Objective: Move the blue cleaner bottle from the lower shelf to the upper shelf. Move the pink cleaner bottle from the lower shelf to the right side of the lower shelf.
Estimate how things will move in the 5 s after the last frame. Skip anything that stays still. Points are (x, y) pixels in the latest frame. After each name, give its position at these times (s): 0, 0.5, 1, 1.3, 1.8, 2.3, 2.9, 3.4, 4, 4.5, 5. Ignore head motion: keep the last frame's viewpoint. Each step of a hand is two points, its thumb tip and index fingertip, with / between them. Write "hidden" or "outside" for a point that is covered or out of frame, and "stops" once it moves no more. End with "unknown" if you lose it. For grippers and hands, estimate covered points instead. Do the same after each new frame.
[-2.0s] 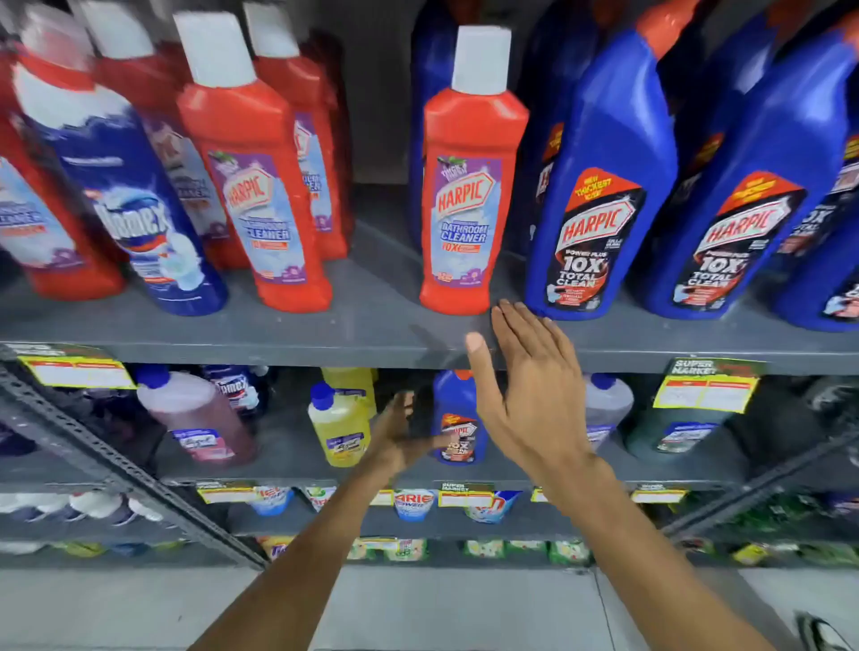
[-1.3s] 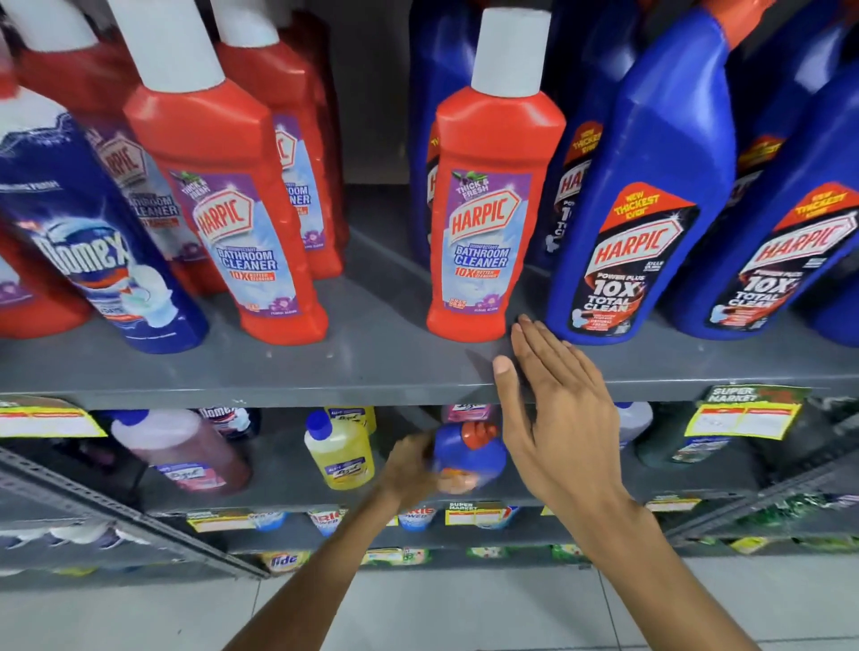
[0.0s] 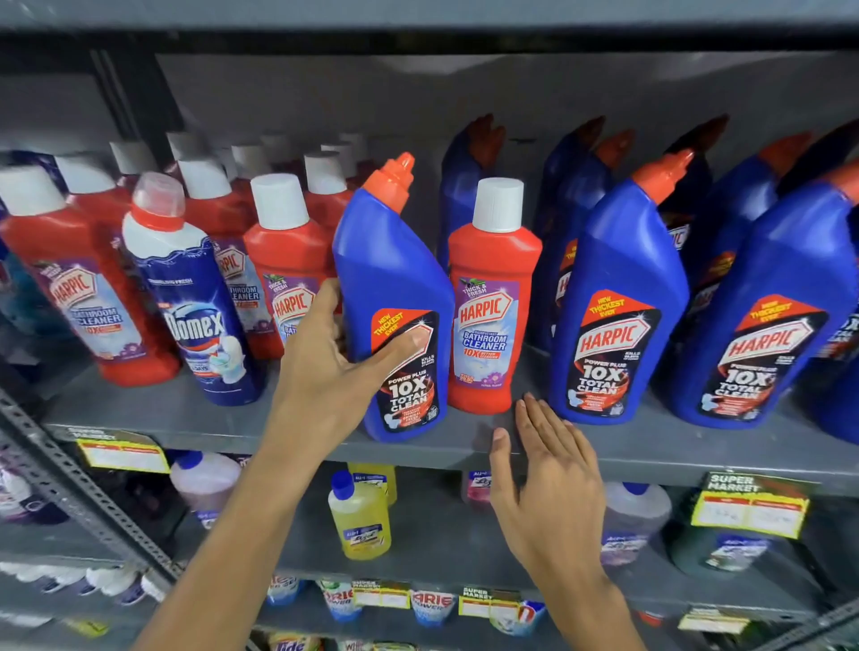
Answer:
pink cleaner bottle with blue cap: (208, 486) (208, 486) (208, 486) (208, 486) (208, 486) (208, 486) (206, 498) (246, 597) (474, 529) (488, 518) (490, 520)
left hand: (422, 339)/(382, 280) (419, 333)/(383, 285) (421, 340)/(377, 298) (398, 356)/(342, 316) (230, 390)/(207, 404) (186, 561)/(183, 522) (222, 526)/(221, 482) outside/(276, 596) (487, 573)/(469, 517) (495, 540)/(479, 501) (497, 539)/(482, 494)
right hand: (506, 436)/(526, 410) (504, 437)/(525, 410) (504, 438)/(525, 411) (505, 439)/(526, 411) (479, 447)/(518, 404) (223, 446)/(264, 402) (249, 426)/(279, 402) (392, 487)/(406, 451) (572, 454)/(572, 436) (551, 447)/(553, 427) (532, 440)/(539, 417)

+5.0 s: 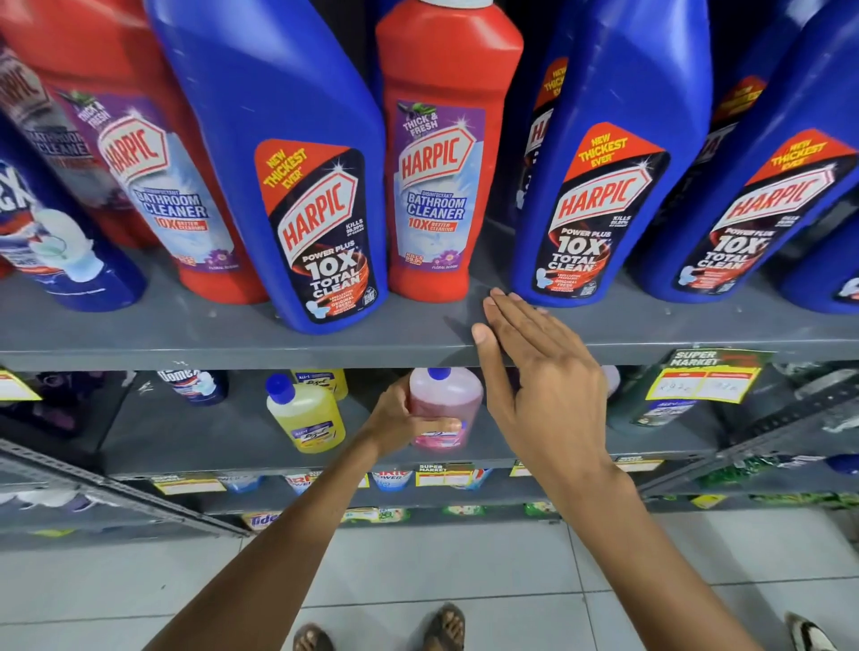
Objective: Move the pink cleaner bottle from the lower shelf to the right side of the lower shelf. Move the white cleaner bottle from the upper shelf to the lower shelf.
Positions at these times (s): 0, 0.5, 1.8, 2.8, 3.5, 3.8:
white and navy Domex bottle: (51, 228) (51, 228) outside (94, 454) (144, 412) (146, 410)
left hand: (451, 424)/(435, 383) (453, 430)/(430, 383) (7, 188)/outside (119, 483)/(111, 437) (147, 433)/(143, 396) (152, 431)/(150, 395)
right hand: (492, 329)/(501, 302) (488, 329)/(495, 301) (203, 450)/(229, 405) (236, 462)/(255, 426) stops

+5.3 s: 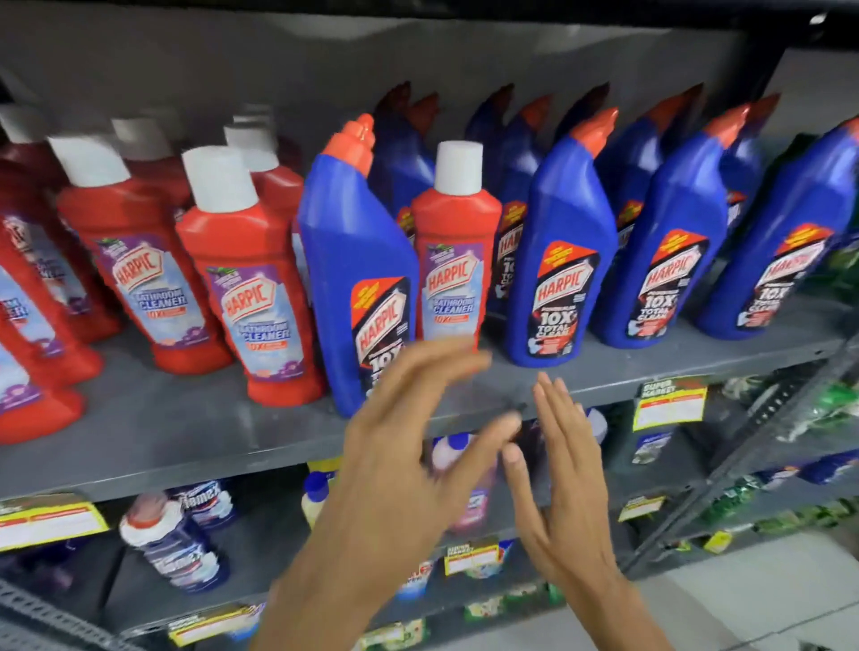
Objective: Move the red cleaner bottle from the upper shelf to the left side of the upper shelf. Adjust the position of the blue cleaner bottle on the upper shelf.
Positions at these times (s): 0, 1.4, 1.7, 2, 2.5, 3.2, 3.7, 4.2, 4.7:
blue Harpic bottle with orange cap: (360, 279) (360, 279) (360, 279) (360, 279) (360, 279) (360, 279) (366, 273) (421, 265) (427, 263)
red Harpic bottle with white cap: (454, 255) hidden (60, 363) (75, 329) (84, 319) stops

